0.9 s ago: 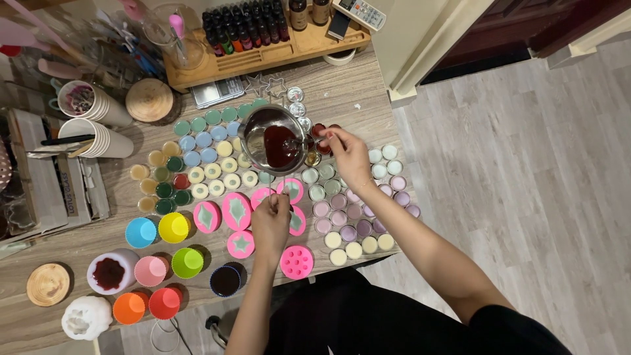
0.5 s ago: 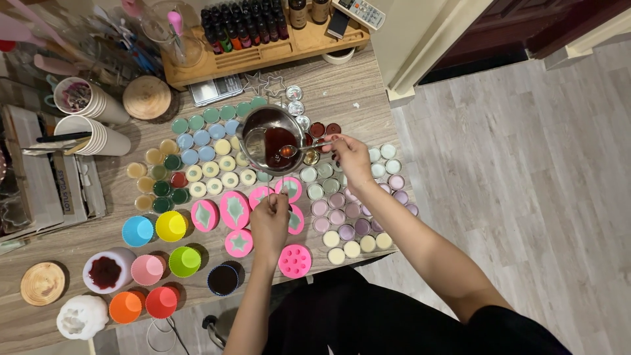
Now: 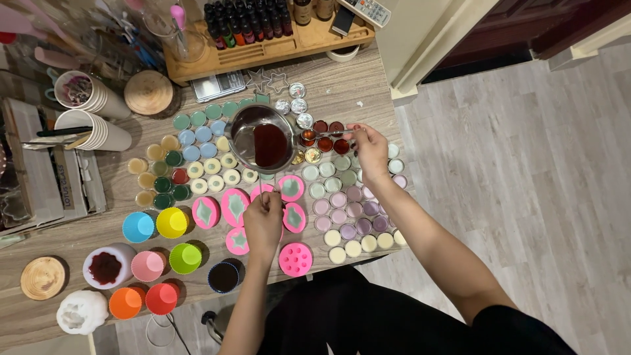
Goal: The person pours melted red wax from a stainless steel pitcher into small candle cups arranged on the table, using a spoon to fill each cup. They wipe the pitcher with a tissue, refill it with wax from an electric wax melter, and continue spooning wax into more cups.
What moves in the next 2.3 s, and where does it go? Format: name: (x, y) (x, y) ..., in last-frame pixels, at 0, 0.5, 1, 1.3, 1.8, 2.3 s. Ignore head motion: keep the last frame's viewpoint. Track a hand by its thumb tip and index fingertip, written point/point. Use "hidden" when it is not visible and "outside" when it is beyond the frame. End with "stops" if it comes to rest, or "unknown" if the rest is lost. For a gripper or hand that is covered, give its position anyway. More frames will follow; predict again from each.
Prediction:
stainless steel pitcher: (261, 138) (263, 138) (271, 137) (272, 132) (258, 125) (259, 123)
small metal spoon: (327, 133) (330, 135) (304, 129) (304, 133) (318, 122) (322, 121)
left hand: (276, 194)/(279, 209) (277, 193)/(279, 209) (282, 191)/(285, 206) (283, 187)/(283, 204) (276, 180)/(277, 200) (276, 178)/(278, 194)
right hand: (357, 131)/(347, 126) (358, 133)/(349, 128) (332, 121)/(322, 120) (327, 126)/(317, 125) (347, 117)/(339, 114) (346, 119)/(338, 115)

